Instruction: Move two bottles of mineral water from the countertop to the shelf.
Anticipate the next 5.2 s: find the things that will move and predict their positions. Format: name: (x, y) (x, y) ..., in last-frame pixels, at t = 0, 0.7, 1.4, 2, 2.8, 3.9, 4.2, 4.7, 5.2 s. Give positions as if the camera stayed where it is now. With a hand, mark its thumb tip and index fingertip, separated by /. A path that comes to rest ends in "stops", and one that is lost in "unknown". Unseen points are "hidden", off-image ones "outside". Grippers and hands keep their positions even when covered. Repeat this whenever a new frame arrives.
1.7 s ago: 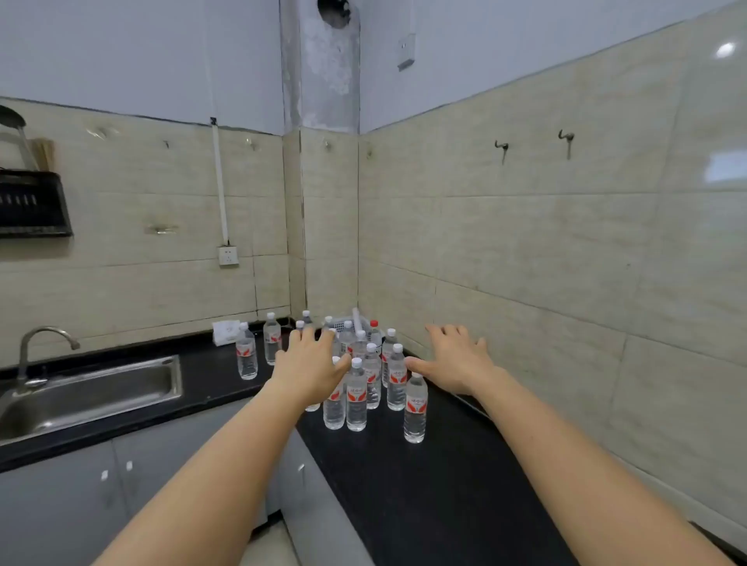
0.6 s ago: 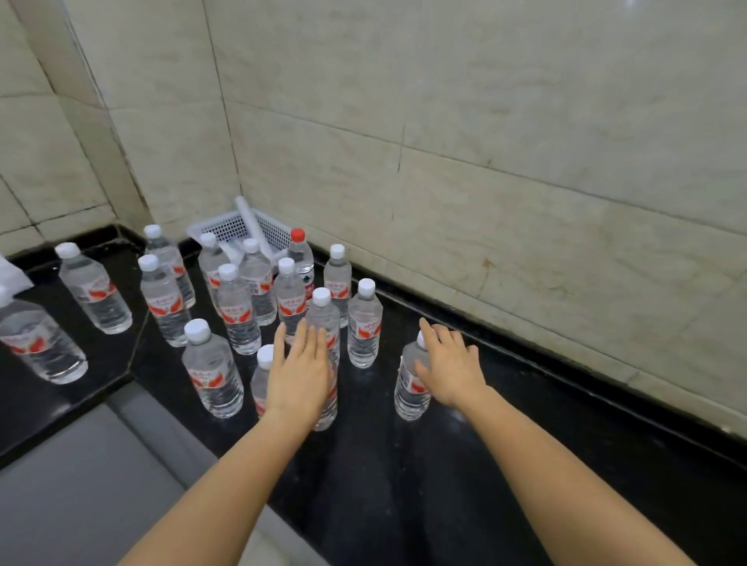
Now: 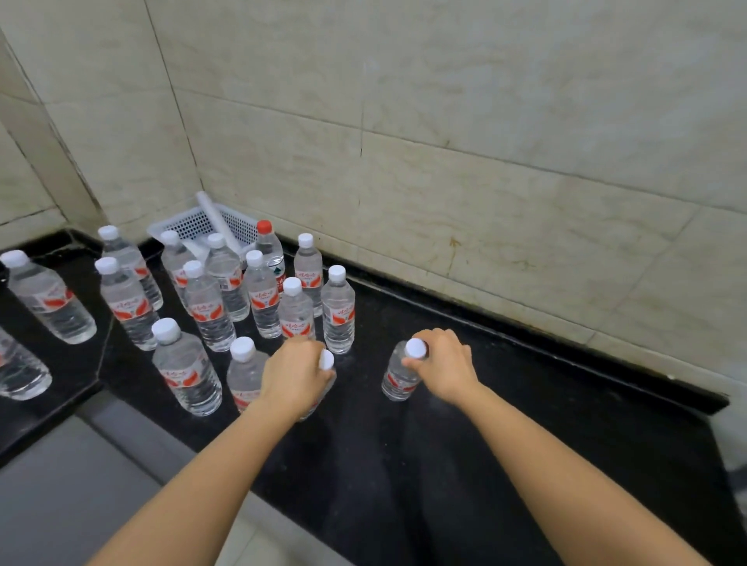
white-capped water bottle: (403, 371) outside outside outside outside outside stops
white-capped water bottle: (317, 385) outside outside outside outside outside stops
left hand: (330, 365)/(320, 366) outside outside outside outside outside outside (439, 543)/(413, 502) (231, 420)/(225, 406)
right hand: (405, 354)/(411, 347) outside unknown

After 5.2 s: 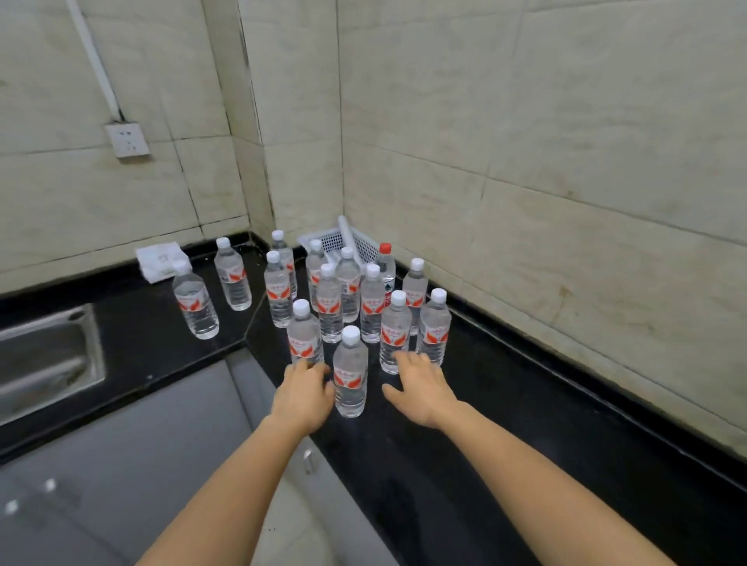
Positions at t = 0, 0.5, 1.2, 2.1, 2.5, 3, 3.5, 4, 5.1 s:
white-capped water bottle: (350, 372) (350, 372) (368, 391) outside hidden hidden hidden hidden hidden
white-capped water bottle: (305, 338) (305, 338) (314, 362) outside hidden hidden hidden hidden hidden
left hand: (329, 379)/(326, 370) (304, 321)/(298, 291) (317, 341)/(314, 330) outside unknown
right hand: (382, 383)/(392, 350) (341, 334)/(345, 316) (360, 362)/(370, 363) unknown

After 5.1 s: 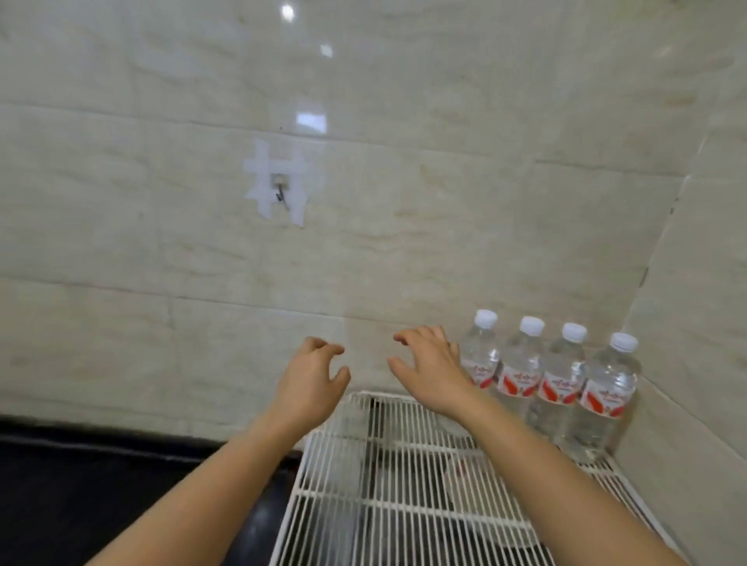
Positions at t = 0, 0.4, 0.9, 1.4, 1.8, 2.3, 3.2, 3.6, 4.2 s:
left hand: (348, 361)/(340, 342) (5, 509)/(13, 476) outside outside outside outside outside outside (381, 544)/(378, 535)
right hand: (389, 351)/(392, 330) (100, 483)/(131, 447) outside outside outside outside outside outside (459, 561)/outside

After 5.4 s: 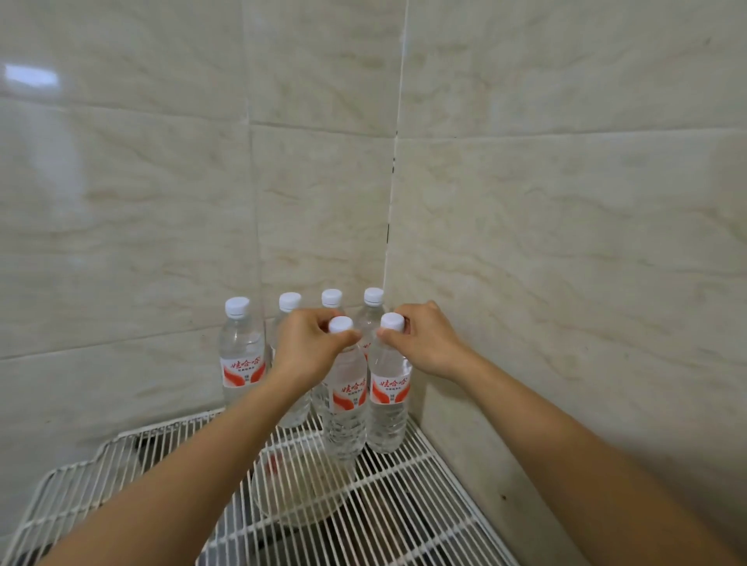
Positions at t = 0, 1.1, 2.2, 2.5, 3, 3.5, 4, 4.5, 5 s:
left hand: (360, 330)/(355, 338) (358, 348)/(344, 305) unknown
right hand: (380, 330)/(402, 340) (388, 332)/(397, 322) unknown

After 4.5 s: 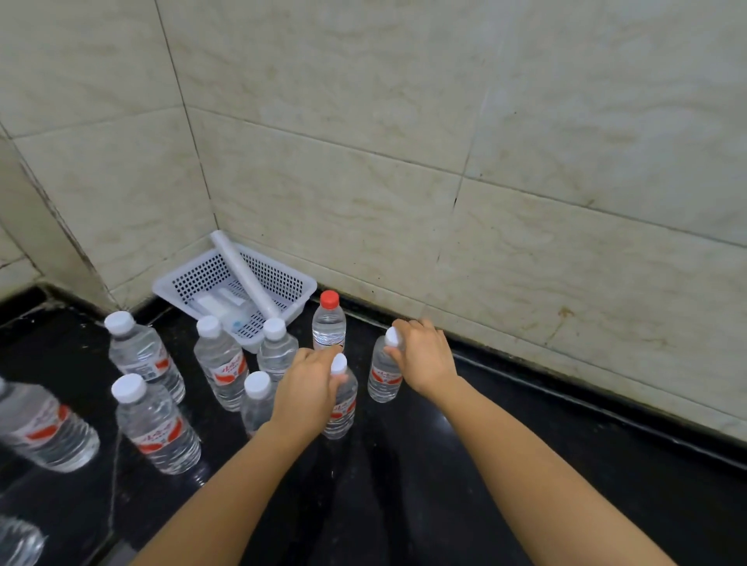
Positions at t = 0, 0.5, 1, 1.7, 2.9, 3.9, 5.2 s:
white-capped water bottle: (340, 399) (345, 414) outside outside hidden hidden hidden
white-capped water bottle: (386, 366) (402, 401) outside outside hidden hidden hidden
left hand: (343, 369)/(342, 353) (352, 392)/(349, 382) (566, 559)/(563, 559) unknown
right hand: (390, 342)/(396, 327) (417, 396)/(427, 390) outside unknown

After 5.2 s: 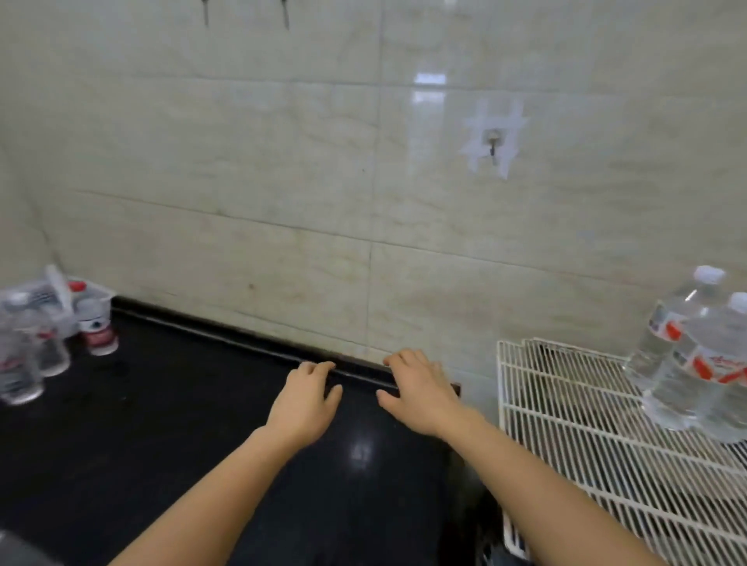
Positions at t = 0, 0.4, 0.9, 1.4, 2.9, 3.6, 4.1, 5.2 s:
white-capped water bottle: (12, 364) (12, 364) (12, 364) (12, 364) (9, 370) (90, 412) (201, 460) (699, 441)
red-capped water bottle: (93, 319) (93, 319) (93, 319) (93, 319) (74, 339) (120, 405) (239, 483) outside
left hand: (341, 381)/(331, 355) (93, 448)/(94, 422) outside outside outside (37, 364)/(39, 361) (142, 411)/(154, 404) outside
right hand: (376, 385)/(385, 359) (146, 443)/(171, 405) (15, 408)/(41, 376) (17, 352)/(41, 331) (43, 312)/(52, 310) (82, 365)/(94, 364) (197, 424)/(200, 434) outside

